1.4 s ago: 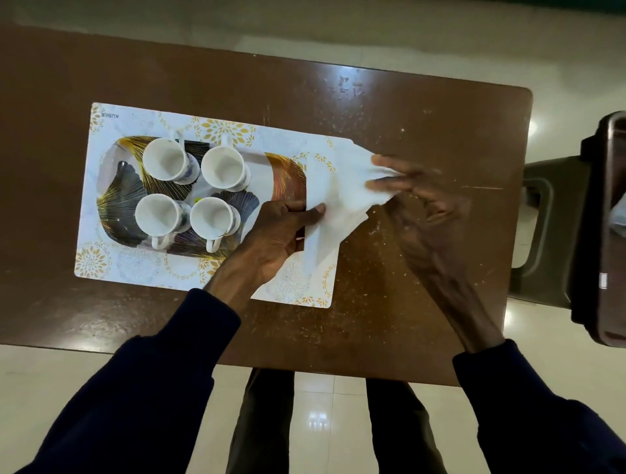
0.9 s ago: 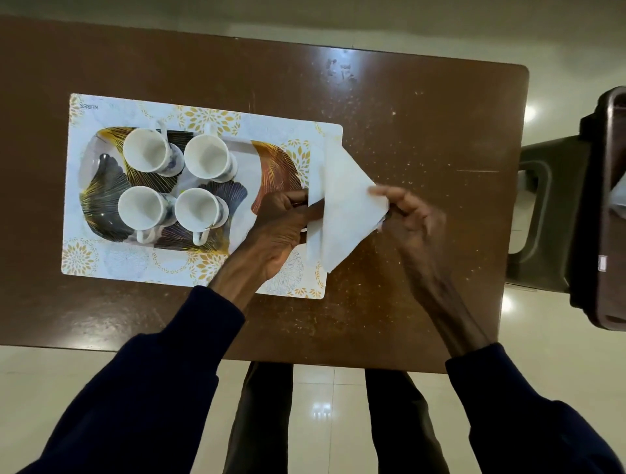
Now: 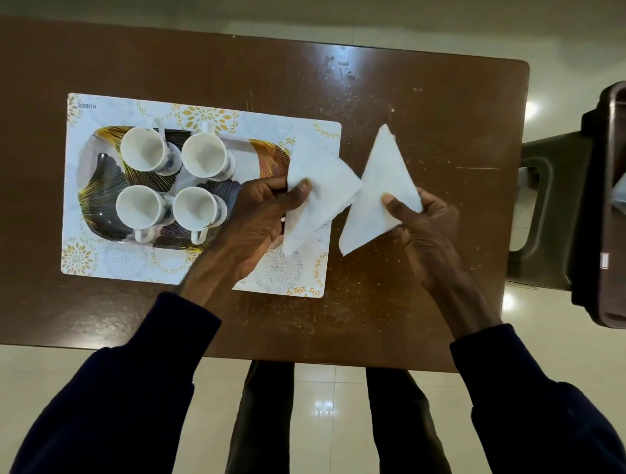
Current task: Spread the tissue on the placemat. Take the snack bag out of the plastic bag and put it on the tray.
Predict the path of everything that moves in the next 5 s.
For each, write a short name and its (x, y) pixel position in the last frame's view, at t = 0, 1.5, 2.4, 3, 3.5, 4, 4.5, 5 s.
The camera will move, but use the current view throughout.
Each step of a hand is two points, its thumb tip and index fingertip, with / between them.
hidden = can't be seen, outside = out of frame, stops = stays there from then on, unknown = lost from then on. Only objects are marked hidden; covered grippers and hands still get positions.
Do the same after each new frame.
white folded tissues: (337, 193) (324, 174) (305, 156) (301, 154) (310, 161) stops
clear zip bag with blue seal: (620, 193) (620, 193) (620, 193) (620, 193) (620, 193) (620, 193) (620, 193) outside
left hand: (306, 189)/(314, 180) (279, 197)/(268, 183) (276, 209)/(270, 196) (275, 206)/(270, 195) (287, 197)/(286, 189) (430, 193)/(422, 187) outside outside
right hand: (385, 198)/(393, 188) (320, 171)/(338, 159) (303, 184)/(309, 164) (310, 183)/(313, 165) unknown

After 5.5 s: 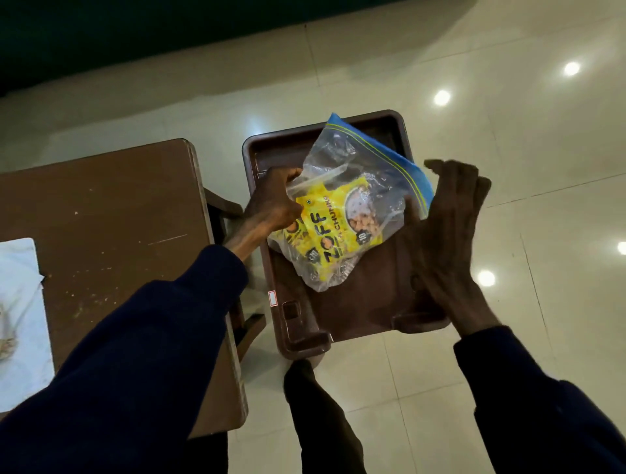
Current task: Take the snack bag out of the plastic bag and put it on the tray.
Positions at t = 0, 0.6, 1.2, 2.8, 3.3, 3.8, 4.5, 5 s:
clear zip bag with blue seal: (344, 200) (348, 222) (237, 239) (217, 280) (214, 284) (200, 283) (176, 286) (179, 283)
yellow ZOFF snack packet: (340, 217) (338, 226) (244, 230) (377, 225) (380, 229) (384, 233) stops
yellow ZOFF snack packet: (305, 244) (309, 262) hidden (197, 282) (194, 283) (179, 286) (170, 276) (336, 254)
left hand: (299, 209)/(302, 174) (349, 199)/(322, 180) (71, 287)/(42, 216) (197, 317)/(180, 243) (202, 323)/(184, 251) (185, 329)/(162, 250) (144, 326)/(118, 254) (169, 315)/(148, 245)
right hand: (413, 197)/(429, 170) (341, 248)/(335, 234) (201, 269)/(251, 205) (384, 265)/(399, 254) unknown

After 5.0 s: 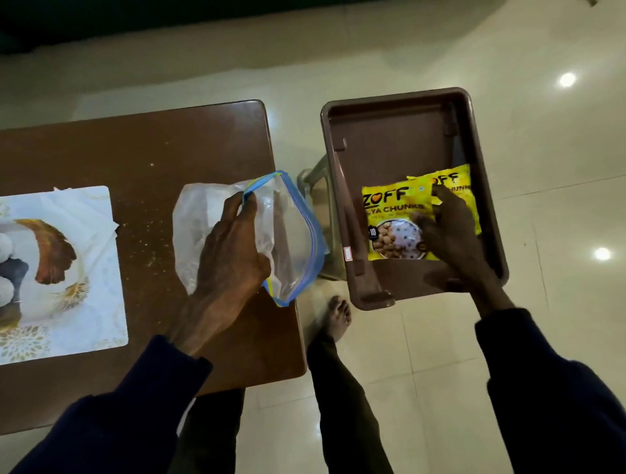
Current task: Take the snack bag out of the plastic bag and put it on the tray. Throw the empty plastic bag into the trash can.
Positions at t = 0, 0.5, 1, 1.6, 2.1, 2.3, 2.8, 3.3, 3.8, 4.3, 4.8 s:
clear zip bag with blue seal: (254, 237) (271, 241) (240, 242) (143, 276) (33, 321) outside outside outside outside outside outside
yellow ZOFF snack packet: (399, 220) (377, 212) stops
left hand: (265, 259)/(249, 192) (277, 254)/(253, 194) (144, 257)/(136, 210) outside outside outside outside outside outside outside outside
right hand: (413, 217)/(426, 195) (351, 237)/(375, 197) (249, 278)/(252, 218) outside outside outside outside outside outside outside outside

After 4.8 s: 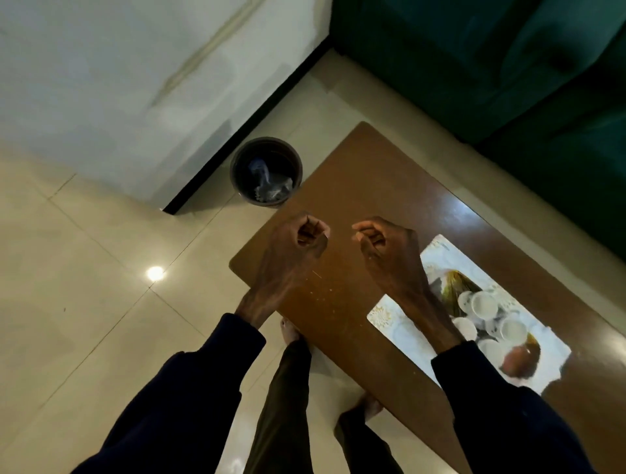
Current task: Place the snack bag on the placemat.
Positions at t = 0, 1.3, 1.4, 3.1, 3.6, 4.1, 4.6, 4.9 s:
yellow ZOFF snack packet: outside outside outside outside outside outside (531, 392) (523, 378)
yellow ZOFF snack packet: outside outside outside outside outside (596, 472) (444, 375) (422, 319)
left hand: (330, 231)/(327, 231) outside outside outside outside (602, 469)/(586, 449) (448, 378)/(443, 361) (422, 325)/(414, 307)
right hand: (358, 233)/(357, 226) outside outside outside outside outside (539, 387)/(543, 388) (525, 387)/(564, 384)

